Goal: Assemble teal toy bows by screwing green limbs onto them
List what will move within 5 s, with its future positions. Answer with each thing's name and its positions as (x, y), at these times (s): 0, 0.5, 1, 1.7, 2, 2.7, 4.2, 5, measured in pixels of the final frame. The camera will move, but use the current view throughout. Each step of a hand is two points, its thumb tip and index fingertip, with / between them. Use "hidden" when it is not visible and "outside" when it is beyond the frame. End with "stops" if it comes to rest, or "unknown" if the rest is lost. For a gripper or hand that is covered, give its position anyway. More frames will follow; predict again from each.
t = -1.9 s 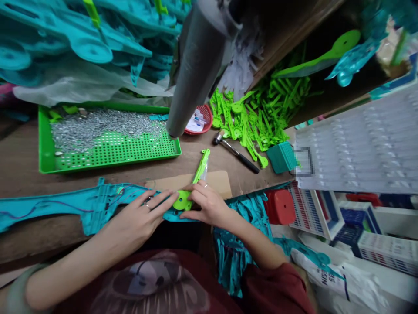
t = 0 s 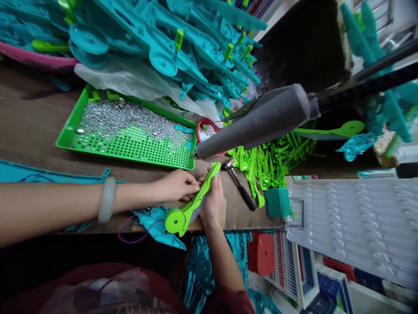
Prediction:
green limb cover with round end: (195, 201) (195, 201) (196, 201) (193, 201) (193, 202) (194, 201) (196, 210) (186, 207)
green limb half with clear blade: (199, 207) (199, 206) (198, 207) (198, 204) (198, 206) (199, 211) (204, 214) (190, 210)
gray electric screwdriver: (258, 120) (258, 120) (258, 120) (258, 120) (258, 120) (258, 120) (258, 120) (196, 111)
left hand: (202, 188)/(199, 194) (198, 195)/(198, 195) (194, 200)/(193, 200) (196, 211)/(190, 213) (197, 213)/(190, 215) (167, 244)/(181, 229) (164, 241)/(184, 233) (160, 248)/(174, 225)
right hand: (214, 177)/(208, 173) (213, 178)/(207, 174) (211, 177)/(208, 175) (210, 168)/(205, 170) (212, 163)/(208, 167) (192, 189)/(198, 192) (199, 231)/(194, 219) (132, 94)/(151, 74)

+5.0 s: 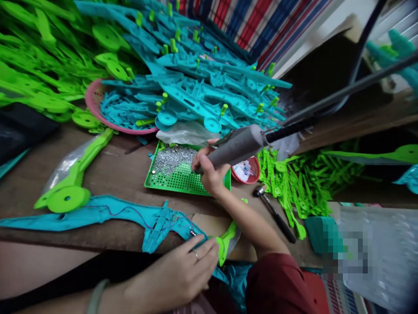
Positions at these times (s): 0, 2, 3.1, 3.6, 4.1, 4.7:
green limb cover with round end: (229, 235) (227, 232) (233, 223) (236, 223) (242, 225) (239, 226)
green limb half with clear blade: (234, 239) (233, 235) (237, 228) (239, 227) (245, 231) (242, 232)
gray electric screwdriver: (232, 148) (310, 217) (323, 249) (348, 270) outside outside
left hand: (210, 274)/(219, 252) (212, 254)/(223, 242) (204, 258)/(221, 246) (218, 263)/(228, 244) (234, 257)/(232, 256) (227, 258)/(226, 260)
right hand: (199, 153)/(206, 134) (243, 217)/(241, 190) (276, 226)/(284, 216) (288, 242)/(294, 226) outside/(319, 264) outside/(315, 293)

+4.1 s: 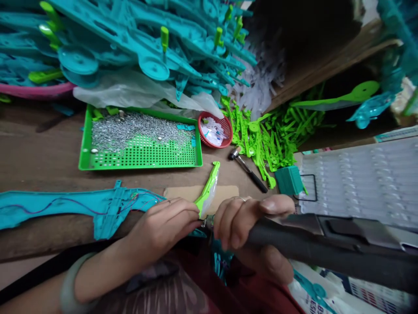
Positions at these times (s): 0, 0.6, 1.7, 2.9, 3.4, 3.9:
gray electric screwdriver: (320, 244) (308, 287) (255, 187) (284, 142) (266, 149) (262, 128)
left hand: (200, 221)/(201, 220) (196, 223)/(197, 225) (191, 230)/(203, 214) (175, 235)/(188, 218) (175, 235)/(189, 219) (164, 241)/(171, 225)
right hand: (274, 261)/(273, 208) (246, 305)/(267, 239) (228, 198)/(226, 178) (250, 140)/(258, 131) (236, 152)/(240, 145) (237, 148)/(253, 136)

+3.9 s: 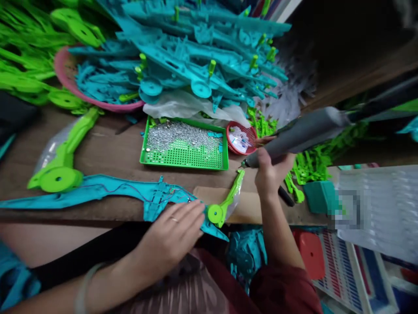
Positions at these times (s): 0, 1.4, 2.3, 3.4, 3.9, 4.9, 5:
gray electric screwdriver: (297, 137) (332, 140) stops
left hand: (197, 229)/(203, 217) (154, 207)/(140, 195) (144, 205)/(141, 197) (166, 210)/(171, 198) (175, 205)/(176, 197) (175, 207)/(176, 204) (175, 206)/(177, 204)
right hand: (269, 154)/(286, 145) (172, 205)/(177, 204) (176, 190)/(174, 195) (189, 197)/(184, 182) (191, 197)/(190, 201) (183, 239)/(180, 221) (191, 226)/(184, 213)

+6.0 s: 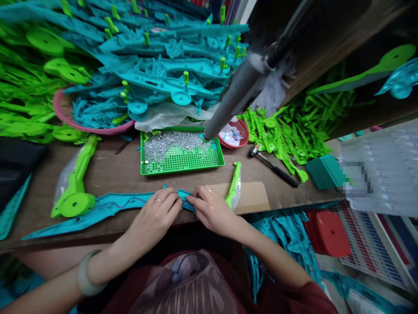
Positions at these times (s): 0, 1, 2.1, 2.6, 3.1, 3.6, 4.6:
left hand: (177, 208)/(181, 201) (182, 204)/(181, 202) (184, 205)/(182, 200) (178, 206)/(183, 200) (186, 211)/(189, 207) (180, 210)/(186, 205) (180, 209)/(188, 204)
right hand: (196, 207)/(186, 201) (195, 207)/(187, 206) (198, 201)/(198, 205) (200, 204)/(196, 203) (197, 201)/(195, 202) (201, 202)/(197, 204) (207, 210)/(204, 211)

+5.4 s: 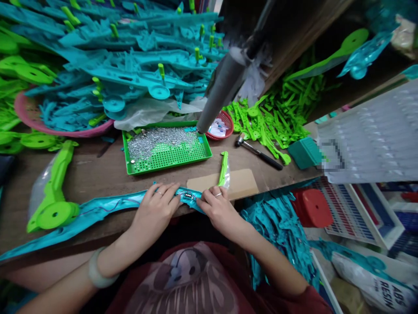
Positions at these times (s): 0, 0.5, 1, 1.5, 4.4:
teal bow half with wiring: (155, 198) (156, 197) (157, 201) (155, 198) (137, 219)
left hand: (178, 200)/(179, 198) (175, 199)/(182, 194) (168, 198)/(178, 198) (169, 210)/(170, 199) unknown
right hand: (202, 206)/(198, 203) (204, 207)/(204, 205) (206, 206)/(202, 202) (208, 209)/(207, 206) (169, 207)/(138, 207)

